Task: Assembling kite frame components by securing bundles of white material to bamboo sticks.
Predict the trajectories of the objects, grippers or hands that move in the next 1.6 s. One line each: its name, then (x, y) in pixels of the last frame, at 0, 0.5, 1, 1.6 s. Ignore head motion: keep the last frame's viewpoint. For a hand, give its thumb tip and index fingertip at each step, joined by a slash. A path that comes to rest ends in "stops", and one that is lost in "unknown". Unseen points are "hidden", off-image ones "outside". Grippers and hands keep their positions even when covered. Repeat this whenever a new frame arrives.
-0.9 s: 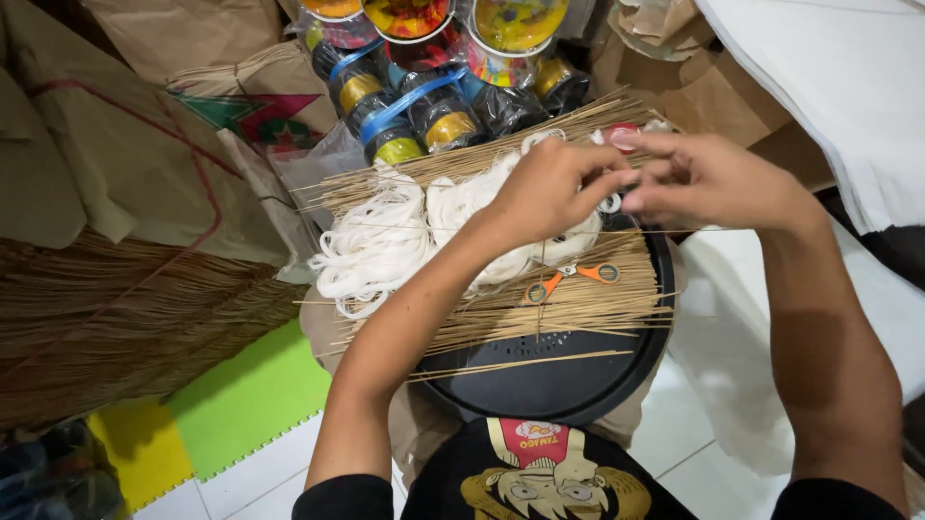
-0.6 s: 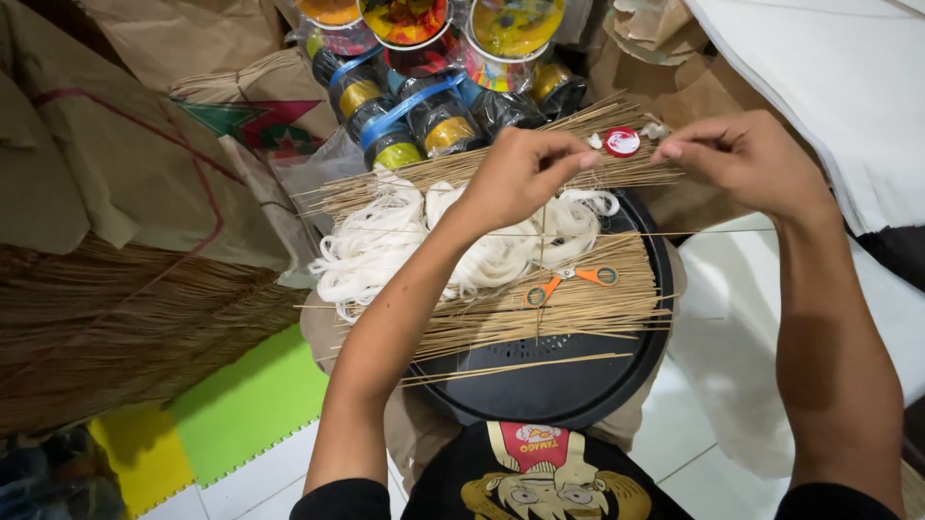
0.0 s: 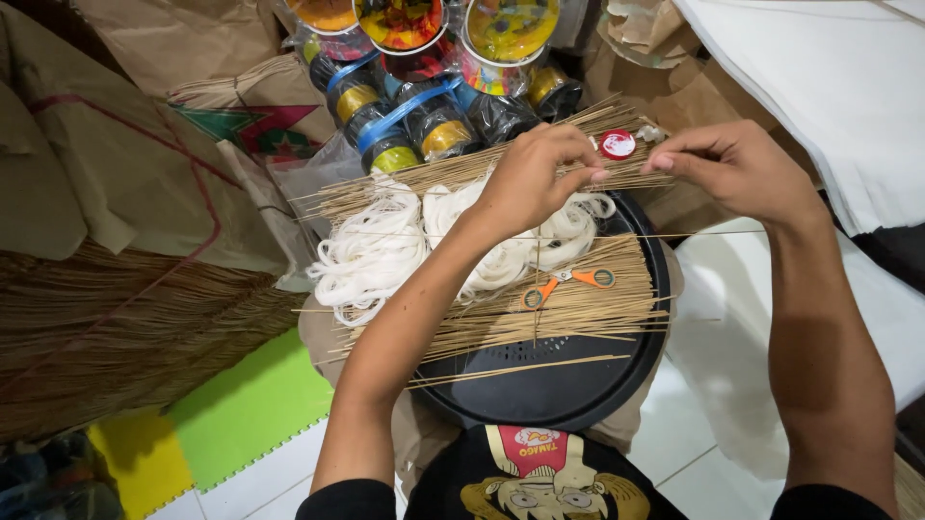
left hand: (608, 174)/(601, 170) (617, 173)/(608, 175) (625, 180)/(622, 172) (621, 235)/(613, 251)
right hand: (656, 164)/(643, 165) (626, 177)/(625, 152) (642, 171)/(637, 156) (703, 173)/(698, 168)

